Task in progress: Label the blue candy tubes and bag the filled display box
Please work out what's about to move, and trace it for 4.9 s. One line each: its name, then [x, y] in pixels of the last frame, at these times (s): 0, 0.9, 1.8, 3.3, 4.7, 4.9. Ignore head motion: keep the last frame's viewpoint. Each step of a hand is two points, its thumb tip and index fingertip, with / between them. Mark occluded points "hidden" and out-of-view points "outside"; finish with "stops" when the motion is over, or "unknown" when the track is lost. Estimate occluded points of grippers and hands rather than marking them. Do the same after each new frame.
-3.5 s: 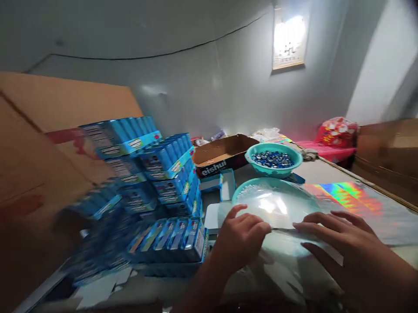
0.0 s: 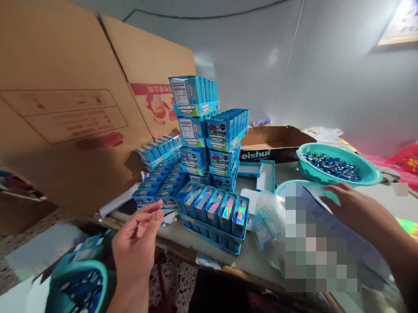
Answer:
white-backed sticker sheet: [340, 222] [334, 210] stops
small holographic sticker strip: [163, 211] [187, 211] [188, 221] [181, 225] [173, 199] [175, 196]
left hand: [161, 211]/[157, 221] [190, 218]/[179, 207] [155, 218]/[169, 199] [182, 228]/[181, 226] [169, 200]/[161, 195] [172, 197]/[163, 193]
right hand: [320, 192]/[322, 193] [207, 213]/[204, 216] [190, 212]/[182, 219] [177, 222]/[174, 223] [171, 178]/[176, 189] [166, 179]/[172, 188]

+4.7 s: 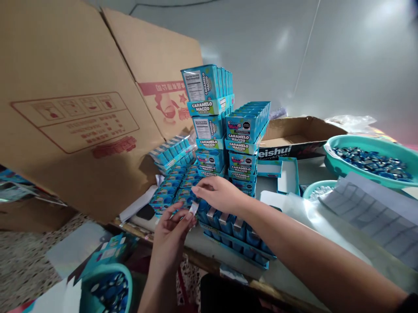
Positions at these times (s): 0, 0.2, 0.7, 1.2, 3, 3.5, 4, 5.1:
display box filled with blue candy tubes: [232, 224] [232, 224] [232, 224] [232, 224] [233, 221] [230, 209] [233, 215] [233, 215]
small holographic sticker strip: [194, 208] [195, 205] [200, 203] [198, 205] [203, 201] hidden hidden hidden
left hand: [192, 213]/[181, 204] [194, 209]/[183, 202] [197, 210]/[187, 203] [196, 213]/[184, 204] [221, 226]/[205, 208] unknown
right hand: [192, 188]/[197, 199] [187, 189]/[194, 198] [199, 195]/[198, 199] [200, 196]/[198, 196] [242, 193]/[240, 195] [262, 252]/[285, 205] outside/[415, 309] unknown

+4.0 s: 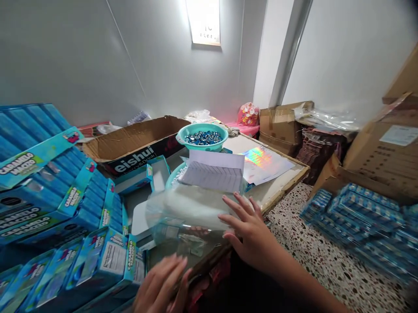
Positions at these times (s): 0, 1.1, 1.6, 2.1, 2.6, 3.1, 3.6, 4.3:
clear plastic bag: [196, 222] hidden hidden hidden outside outside outside outside
left hand: [188, 272]/[185, 256] [202, 225]/[210, 211] [201, 225]/[207, 213] [160, 213]/[167, 200] outside [226, 312]/[227, 300] outside outside

